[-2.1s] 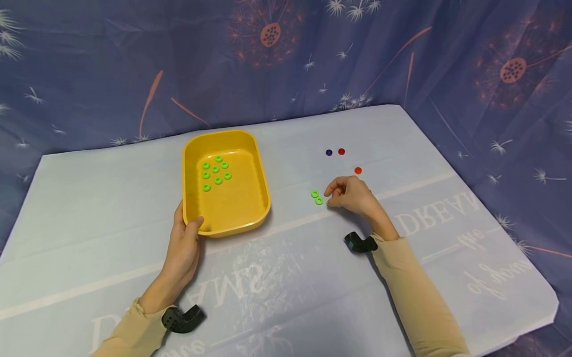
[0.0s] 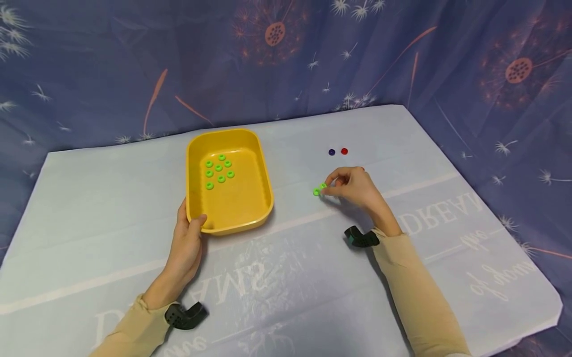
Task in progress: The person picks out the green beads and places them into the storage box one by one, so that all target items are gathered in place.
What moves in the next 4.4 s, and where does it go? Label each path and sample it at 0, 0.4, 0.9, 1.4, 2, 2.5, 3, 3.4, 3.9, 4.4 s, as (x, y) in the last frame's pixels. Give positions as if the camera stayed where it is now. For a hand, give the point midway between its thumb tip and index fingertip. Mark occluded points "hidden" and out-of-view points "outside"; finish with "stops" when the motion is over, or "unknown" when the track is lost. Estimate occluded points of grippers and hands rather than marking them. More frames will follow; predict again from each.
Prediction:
green ring-shaped bead: (323, 186) (274, 155) (210, 165) (206, 186) (209, 194) stops
right hand: (325, 189) (276, 159) (211, 170) (210, 188) (209, 194) (211, 178) (278, 164) (298, 171) (315, 180) (318, 189)

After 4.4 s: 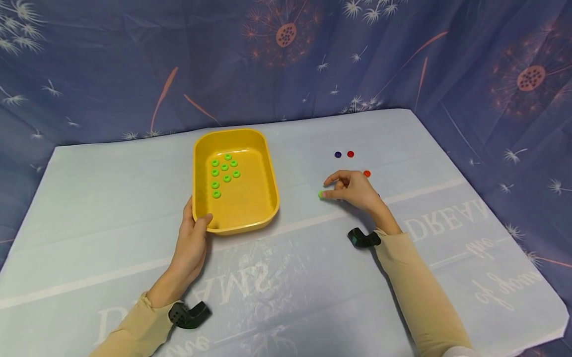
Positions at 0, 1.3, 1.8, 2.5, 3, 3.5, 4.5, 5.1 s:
green ring-shaped bead: (322, 194) (312, 176) (245, 154) (219, 174) (224, 186) stops
right hand: (325, 191) (311, 178) (244, 156) (217, 178) (223, 188) (223, 189) (220, 181) (239, 154)

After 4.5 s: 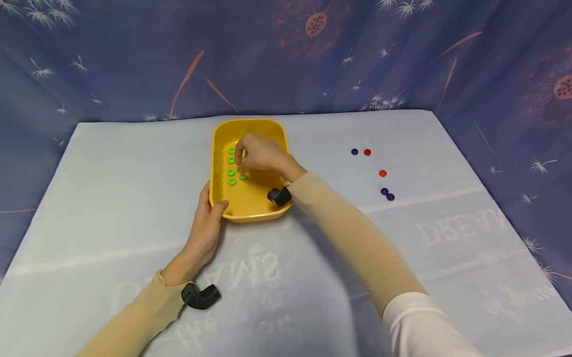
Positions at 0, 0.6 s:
right hand: (238, 170) (260, 144)

